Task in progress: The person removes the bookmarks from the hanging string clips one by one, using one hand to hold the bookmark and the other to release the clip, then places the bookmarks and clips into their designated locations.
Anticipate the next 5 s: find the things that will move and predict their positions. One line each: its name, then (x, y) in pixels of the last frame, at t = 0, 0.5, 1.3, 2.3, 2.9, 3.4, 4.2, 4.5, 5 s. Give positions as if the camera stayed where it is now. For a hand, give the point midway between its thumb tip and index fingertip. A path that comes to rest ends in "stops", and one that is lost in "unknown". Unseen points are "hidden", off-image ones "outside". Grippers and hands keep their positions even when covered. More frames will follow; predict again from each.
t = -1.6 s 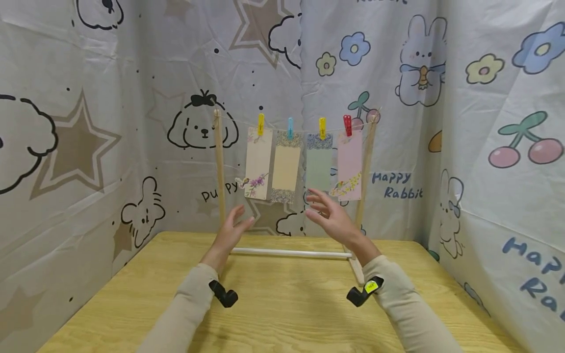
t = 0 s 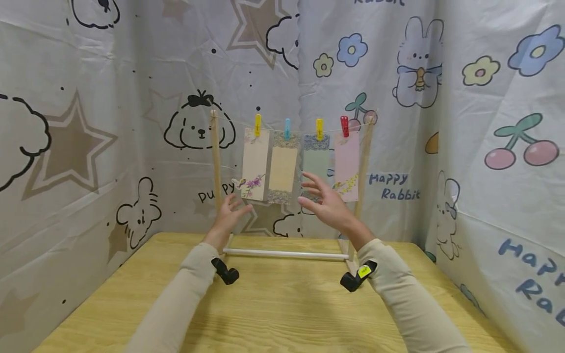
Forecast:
right hand: (299, 184) (298, 178) (298, 164) (291, 157) (289, 146) (286, 141) (285, 136) (281, 135) (276, 134)

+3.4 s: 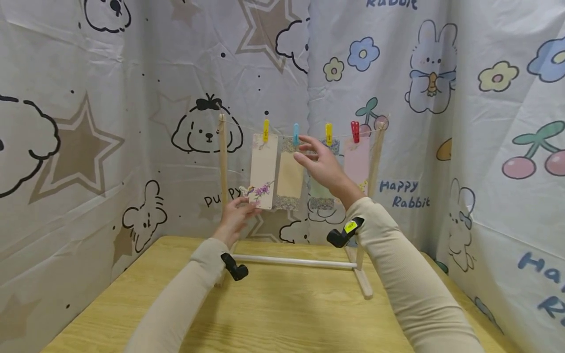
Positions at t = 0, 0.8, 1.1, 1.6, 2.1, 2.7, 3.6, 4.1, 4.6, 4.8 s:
right hand: (296, 146) (294, 141) (291, 140) (285, 138) (276, 134) (270, 128) (265, 128) stops

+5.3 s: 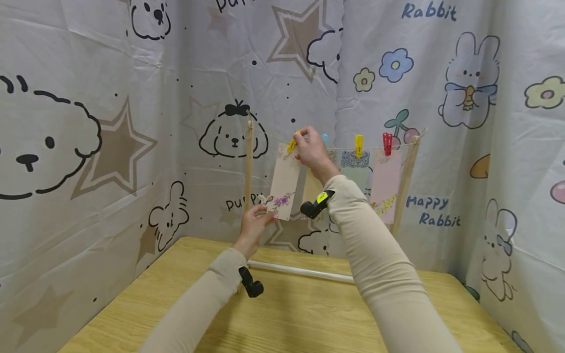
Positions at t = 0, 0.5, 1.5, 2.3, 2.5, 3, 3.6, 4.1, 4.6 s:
yellow clothespin: (294, 142) (294, 139) (297, 128) (294, 132) (292, 132) (298, 136) (299, 143) (300, 147) (302, 152)
right hand: (295, 137) (296, 135) (304, 123) (300, 128) (298, 128) (304, 131) (303, 138) (303, 142) (306, 146)

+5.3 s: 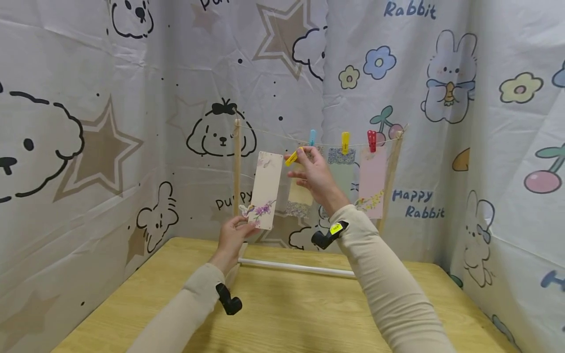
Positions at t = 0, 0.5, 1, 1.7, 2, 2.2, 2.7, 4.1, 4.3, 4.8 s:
cream bookmark with purple flowers: (266, 190) (267, 193) (264, 196) (260, 203) (258, 205) (257, 208) (257, 215) (260, 235) stops
yellow clothespin: (292, 158) (292, 160) (292, 162) (293, 167) (293, 170) (294, 174) (297, 180) (307, 203) (309, 207) (318, 217)
left hand: (256, 220) (257, 224) (254, 227) (250, 233) (248, 236) (246, 239) (247, 246) (247, 266) stops
right hand: (297, 151) (296, 154) (295, 156) (296, 161) (295, 164) (295, 166) (299, 173) (309, 195) (310, 199) (319, 211)

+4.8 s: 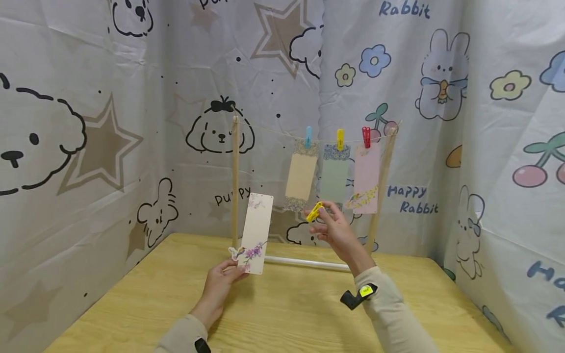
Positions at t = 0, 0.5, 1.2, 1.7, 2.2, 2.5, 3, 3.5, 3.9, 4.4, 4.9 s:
cream bookmark with purple flowers: (256, 233) (256, 237) (258, 249) (258, 257) (258, 266) (255, 269) (250, 276) (250, 282) (247, 285) stops
yellow clothespin: (314, 212) (321, 231) (329, 248) (332, 253) (336, 259) (338, 261) (338, 264) (339, 264) (340, 266) (339, 272) (336, 270)
left hand: (245, 263) (244, 266) (243, 277) (242, 284) (241, 290) (240, 294) (234, 284) (235, 290) (234, 295) stops
right hand: (315, 205) (322, 223) (330, 238) (331, 245) (334, 249) (338, 250) (336, 254) (337, 254) (337, 256) (333, 262) (332, 265)

